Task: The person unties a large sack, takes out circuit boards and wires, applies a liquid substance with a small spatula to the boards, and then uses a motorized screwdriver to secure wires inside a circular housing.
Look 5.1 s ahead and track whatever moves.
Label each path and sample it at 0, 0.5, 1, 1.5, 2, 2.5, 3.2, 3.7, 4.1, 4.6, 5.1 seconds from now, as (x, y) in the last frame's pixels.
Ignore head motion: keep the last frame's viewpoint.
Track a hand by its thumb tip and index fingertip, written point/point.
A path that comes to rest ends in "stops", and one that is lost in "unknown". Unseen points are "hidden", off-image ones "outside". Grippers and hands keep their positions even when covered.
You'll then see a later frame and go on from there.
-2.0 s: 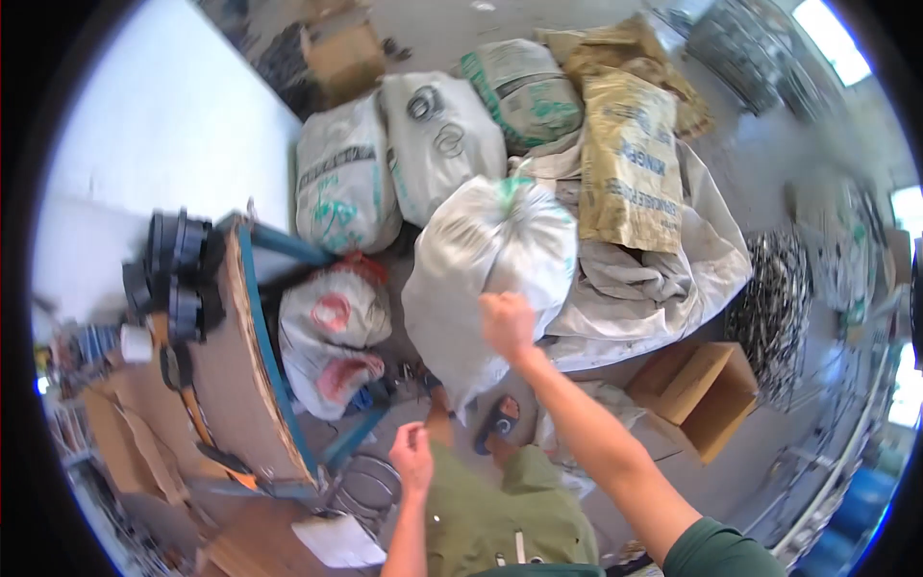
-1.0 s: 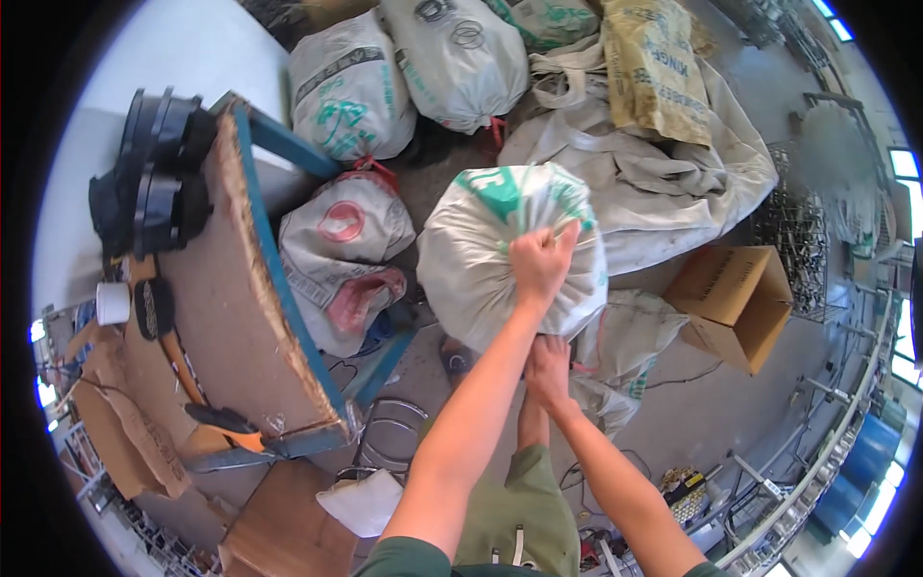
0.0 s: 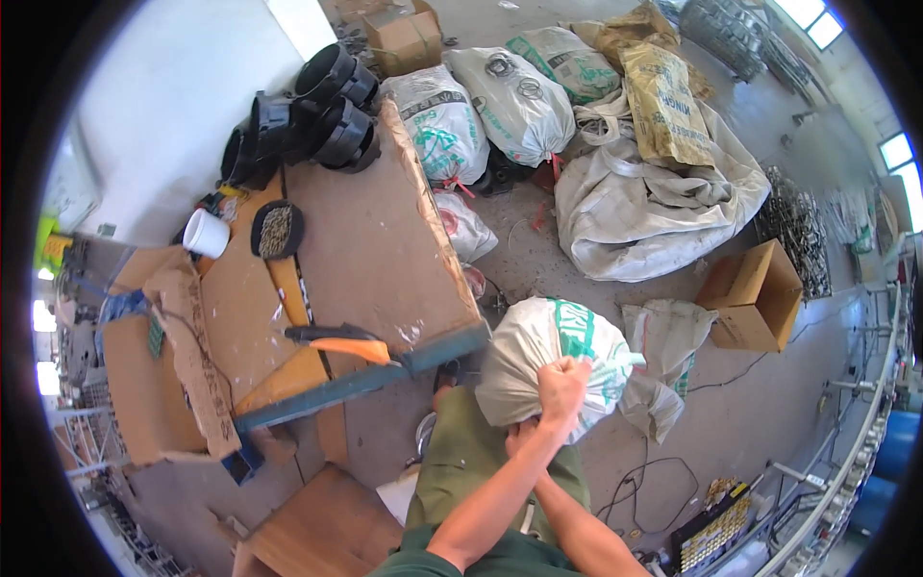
green plastic tie strip: (623, 361) (621, 367) (534, 388) (539, 391) (535, 391) (536, 371) (533, 381) (524, 377) (523, 381) stops
left hand: (584, 352)/(568, 376) (594, 373)/(563, 396) (480, 374)/(484, 381) (526, 398)/(527, 399) (518, 385)/(519, 392) (517, 382)/(518, 374) (518, 385)/(520, 378) stops
right hand: (509, 420)/(519, 408) (498, 419)/(504, 411) (497, 431)/(500, 430) (535, 410)/(556, 405) (551, 403)/(552, 404) (545, 404)/(546, 403) (531, 398)/(547, 395) (532, 392)/(539, 389) (530, 396)/(535, 393) (529, 405)/(536, 403) (532, 406)/(538, 403)

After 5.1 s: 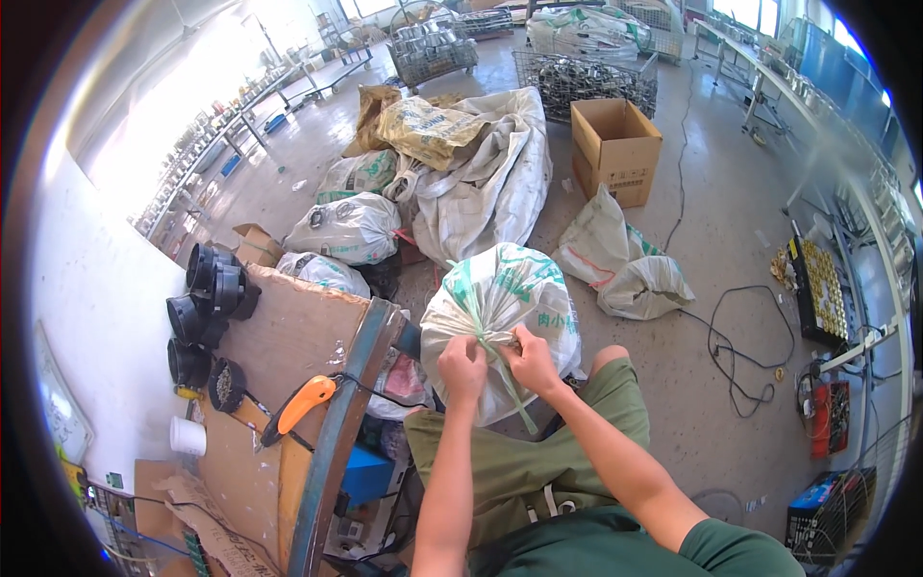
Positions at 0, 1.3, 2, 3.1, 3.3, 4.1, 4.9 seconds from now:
green plastic tie strip: (483, 339) (478, 346) (582, 300) hidden hidden hidden hidden
left hand: (475, 342)/(474, 341) (483, 365)/(488, 360) (557, 401)/(551, 377) (484, 361)/(475, 354) (510, 349)/(506, 338) (512, 429)/(495, 416) (563, 487)/(558, 480)
right hand: (505, 344)/(509, 339) (503, 333)/(503, 331) (593, 310)/(588, 310) (578, 257)/(577, 236) (515, 297)/(508, 278) (464, 235)/(473, 226) (597, 376)/(600, 365)

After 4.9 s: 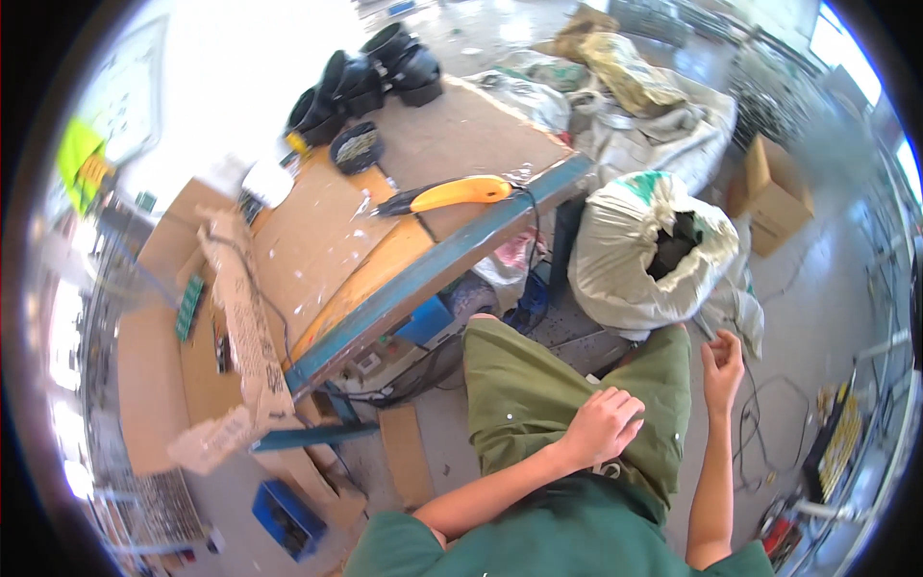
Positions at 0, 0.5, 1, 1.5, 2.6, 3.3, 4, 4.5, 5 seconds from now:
white plastic jar: (268, 183) (268, 183) (268, 183) (268, 183) (409, 131) (427, 147) stops
small green circuit board with wires: (224, 351) (224, 351) (224, 351) (224, 351) (224, 351) (235, 337) (254, 314) (452, 307) (464, 320)
left hand: (634, 425)/(635, 415) (558, 365)/(556, 358) (461, 387)/(458, 384) (298, 191)/(267, 214) (441, 148)/(369, 135) (221, 305)/(203, 308) (257, 315)/(249, 301) (421, 314)/(411, 301) (409, 299)/(418, 284)
right hand: (709, 345)/(715, 337) (643, 247)/(646, 243) (551, 202)/(552, 196) (451, 266)/(449, 255) (490, 311)/(488, 311) (534, 376)/(532, 379) (439, 356)/(428, 327) (454, 329)/(443, 296) (458, 299)/(444, 315)

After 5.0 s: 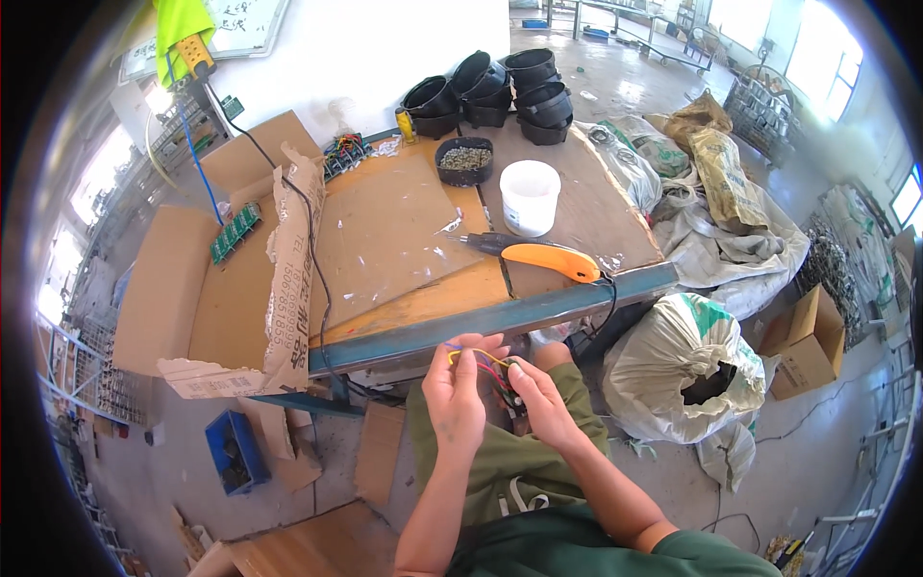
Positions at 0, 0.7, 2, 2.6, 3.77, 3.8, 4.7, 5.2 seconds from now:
small green circuit board with wires: (508, 387) (507, 379) (522, 356) (521, 353) (546, 363) (551, 361) (513, 429) (456, 426)
left hand: (466, 349)/(479, 338) (480, 378)/(481, 367) (506, 362)/(499, 356) (529, 379)/(523, 374) (545, 408)/(537, 407) (550, 419)/(542, 411) (543, 450)/(523, 408) (475, 433)/(454, 405)
right hand: (510, 366)/(491, 374) (525, 355)/(508, 355) (534, 340)/(524, 337) (552, 334)/(540, 336) (531, 365)/(525, 366) (534, 364)/(529, 363) (564, 189)/(567, 189) (557, 171)/(562, 170)

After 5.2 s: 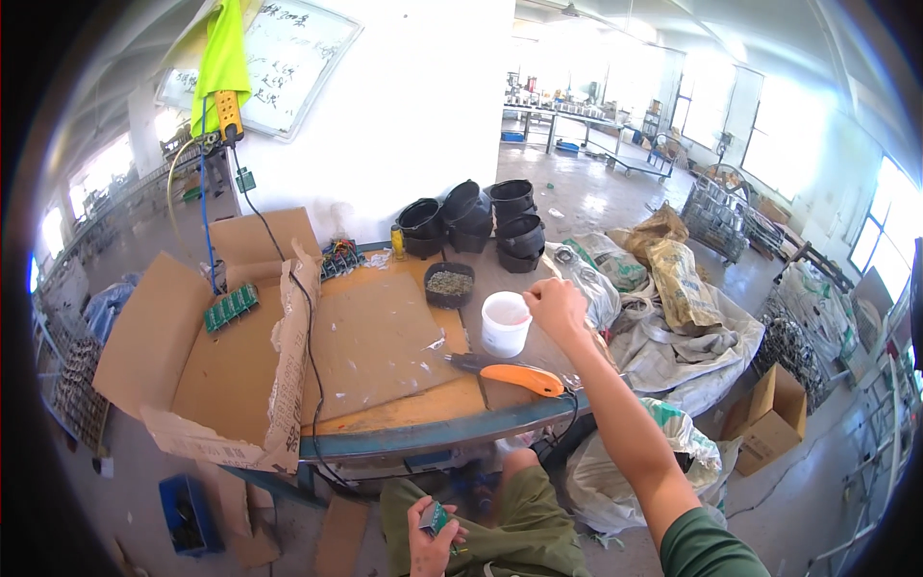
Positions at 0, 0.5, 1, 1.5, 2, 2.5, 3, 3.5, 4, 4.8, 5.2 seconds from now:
white plastic jar: (505, 323) (505, 323) (505, 323) (505, 323) (505, 323) (505, 323) (505, 323) (505, 323) (505, 323) (531, 310) (529, 323)
small green circuit board with wires: (434, 518) (423, 518) (414, 524) (423, 523) (424, 526) (423, 527) (420, 522) (399, 487) (449, 339) (494, 297) (500, 316)
small pink spatula: (516, 307) (519, 309) (522, 311) (516, 311) (510, 310) (504, 310) (502, 290) (514, 299) hidden hidden (563, 318)
left hand: (452, 524)/(432, 500) (437, 522)/(420, 505) (427, 526)/(413, 513) (436, 525)/(424, 511) (434, 528)/(422, 515) (435, 529)/(421, 515) (429, 521)/(429, 512) (428, 490)/(394, 461) (474, 350)/(456, 321) (526, 342)/(511, 294) (516, 344)/(522, 299)
right hand: (529, 300)/(532, 299) (528, 314)/(530, 312) (534, 298)/(534, 302) (527, 317)/(528, 316) (504, 318)/(510, 317) (514, 298)/(515, 297) (514, 279)/(511, 277) (526, 290)/(528, 290) (532, 305)/(526, 300) (555, 304)/(550, 298) (572, 334)/(571, 323)

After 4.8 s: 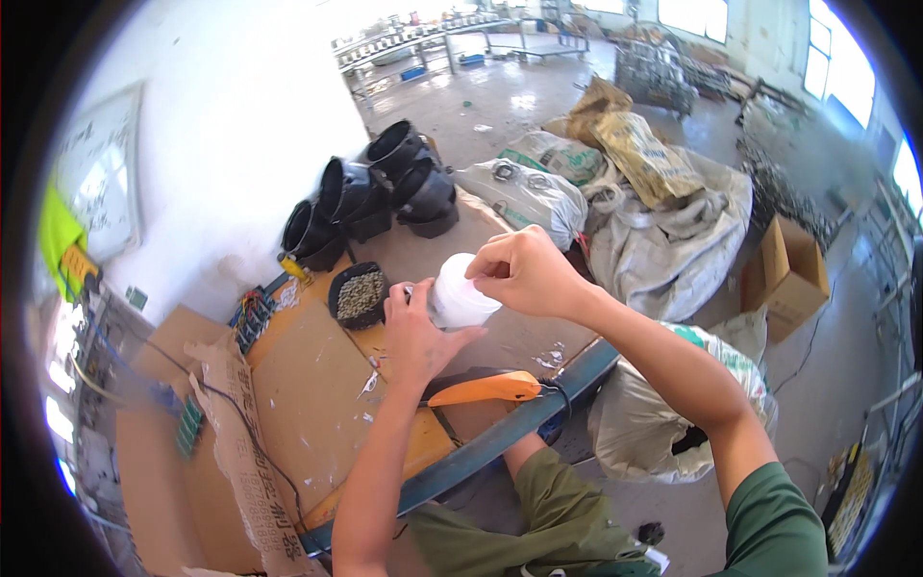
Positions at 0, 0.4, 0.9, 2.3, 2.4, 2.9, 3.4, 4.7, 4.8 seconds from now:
white plastic jar: (461, 294) (467, 313) (484, 319) (479, 324) (477, 323) (473, 320) (473, 314) (473, 320) (473, 322)
small green circuit board with wires: (410, 296) (424, 320) (439, 317) (429, 338) (431, 338) (427, 342) (430, 334) stops
small pink spatula: hidden (502, 301) hidden (492, 333) (493, 332) (510, 326) (476, 315) hidden hidden
left hand: (475, 333)/(429, 282) (463, 341)/(444, 284) (466, 347)/(459, 286) (466, 346)/(453, 292) (466, 345)/(451, 291) (464, 347)/(447, 291) (464, 346)/(446, 288) (466, 351)/(452, 293) (465, 349)/(452, 293)
right hand: (484, 283)/(475, 276) (523, 316)/(516, 303) (516, 330)/(514, 316) (514, 339)/(507, 333) (517, 337)/(509, 331) (533, 328)/(528, 322) (505, 342)/(500, 332) (500, 334)/(491, 330) (502, 333)/(492, 327)

